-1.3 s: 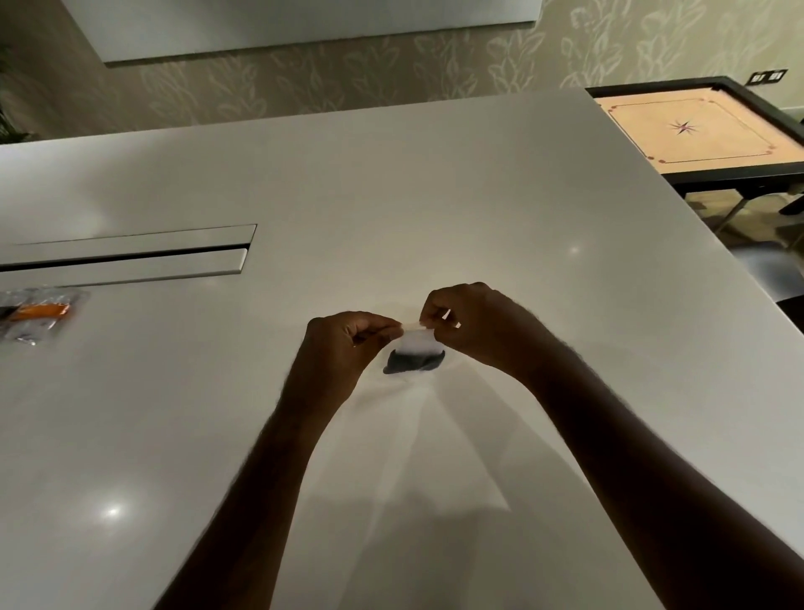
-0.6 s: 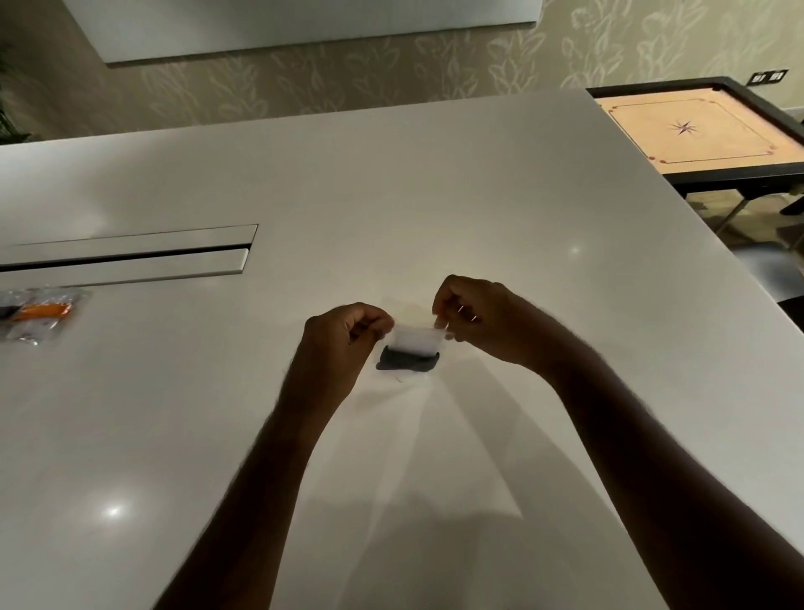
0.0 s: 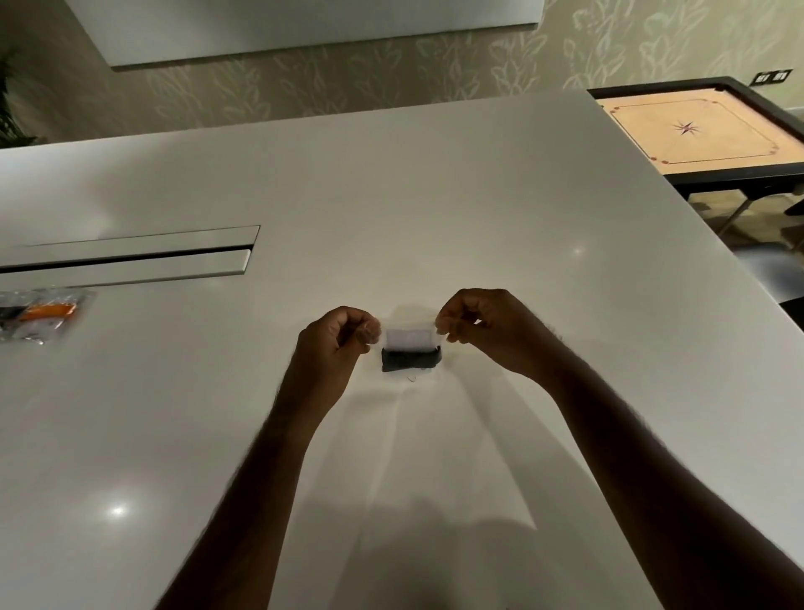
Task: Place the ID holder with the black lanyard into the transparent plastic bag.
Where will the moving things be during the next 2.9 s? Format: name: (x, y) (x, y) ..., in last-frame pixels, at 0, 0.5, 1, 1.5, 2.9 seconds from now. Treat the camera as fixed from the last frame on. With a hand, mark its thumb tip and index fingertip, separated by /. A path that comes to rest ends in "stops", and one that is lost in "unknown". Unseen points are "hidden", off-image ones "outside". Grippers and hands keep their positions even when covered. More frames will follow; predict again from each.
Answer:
clear plastic bag containing ID holder with black lanyard: (411, 351) (408, 347) (394, 372) (292, 385) (86, 312)
left hand: (368, 324)/(374, 329) (366, 321)/(370, 326) (347, 339)/(348, 343) (239, 356)/(243, 356) (62, 318)/(46, 306)
right hand: (443, 323)/(443, 328) (442, 317)/(439, 322) (406, 364)/(411, 341) (305, 374)/(307, 348) (85, 329)/(132, 294)

